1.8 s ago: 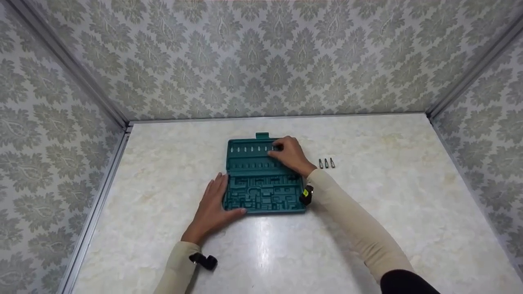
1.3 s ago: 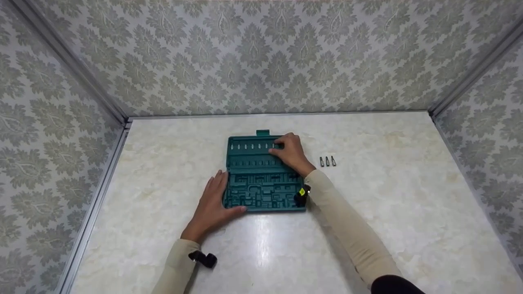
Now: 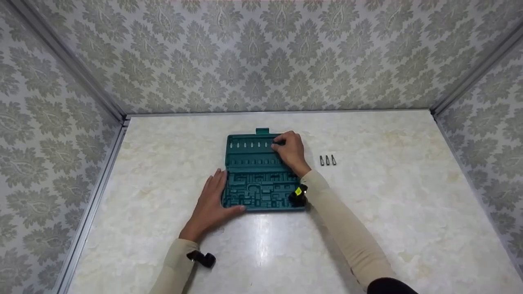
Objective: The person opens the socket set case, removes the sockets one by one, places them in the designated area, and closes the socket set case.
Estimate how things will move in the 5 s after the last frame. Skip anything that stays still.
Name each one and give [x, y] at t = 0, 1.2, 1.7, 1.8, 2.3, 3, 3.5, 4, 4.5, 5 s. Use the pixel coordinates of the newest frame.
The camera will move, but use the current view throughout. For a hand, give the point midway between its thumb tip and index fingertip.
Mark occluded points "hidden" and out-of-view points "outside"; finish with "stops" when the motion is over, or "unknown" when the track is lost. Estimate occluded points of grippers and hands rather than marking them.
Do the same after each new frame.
small silver bit socket: [273, 145] [302, 140] [318, 147] [321, 148] [337, 152] [340, 159] stops
right hand: [269, 142] [296, 139] [311, 145] [314, 146] [331, 150] [334, 157] stops

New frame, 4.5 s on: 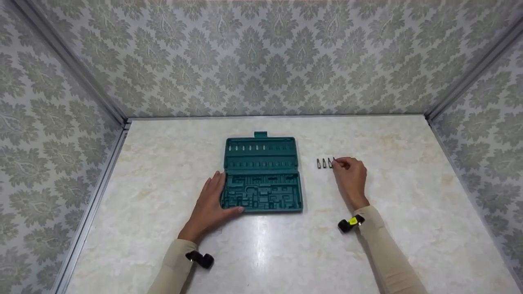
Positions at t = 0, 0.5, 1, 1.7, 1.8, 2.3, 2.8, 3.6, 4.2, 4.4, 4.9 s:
right hand: [329, 159] [330, 159] [317, 151] [290, 146] [286, 145] [268, 145] [261, 144] stops

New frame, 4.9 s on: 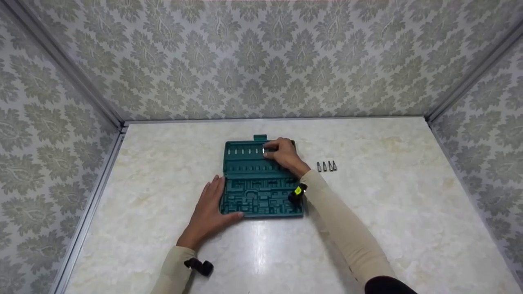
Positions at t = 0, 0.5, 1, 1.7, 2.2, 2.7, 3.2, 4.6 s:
small silver bit socket: [264, 151] [263, 150] [263, 150] [263, 150] [268, 144] [285, 149] [307, 151] [342, 163]
right hand: [259, 149] [259, 148] [259, 148] [259, 148] [264, 142] [280, 148] [300, 150] [336, 162]

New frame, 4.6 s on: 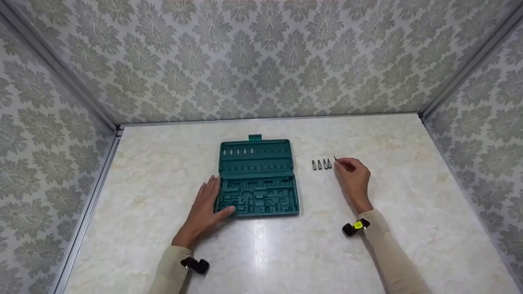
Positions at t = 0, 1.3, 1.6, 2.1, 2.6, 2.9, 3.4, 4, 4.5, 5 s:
right hand: [331, 160] [328, 161] [328, 162] [329, 161] [321, 153] [303, 149] [277, 150] [259, 149] [249, 148] [246, 149]

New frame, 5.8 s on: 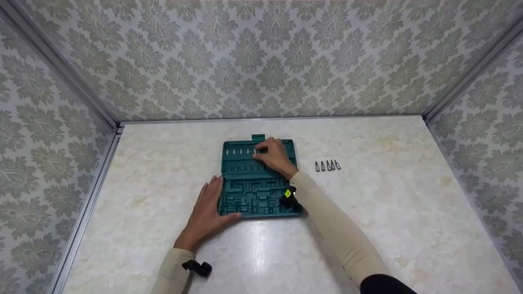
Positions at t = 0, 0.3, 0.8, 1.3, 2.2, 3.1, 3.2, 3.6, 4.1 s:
small silver bit socket: [255, 151] [255, 151] [255, 150] [255, 149] [272, 151] [301, 157] [305, 157] [324, 157] [339, 158]
right hand: [250, 150] [251, 149] [250, 148] [250, 147] [266, 150] [295, 154] [299, 154] [318, 156] [333, 157]

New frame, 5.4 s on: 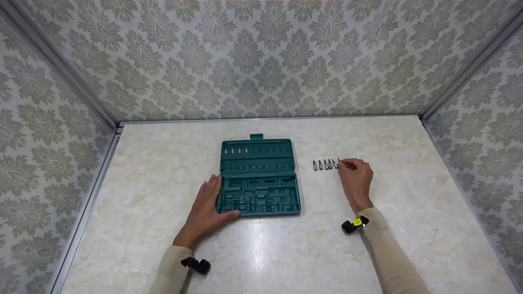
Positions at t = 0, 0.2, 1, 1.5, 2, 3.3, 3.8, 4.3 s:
right hand: [335, 160] [334, 160] [336, 158] [331, 156] [313, 153] [261, 150] [252, 151] [245, 148]

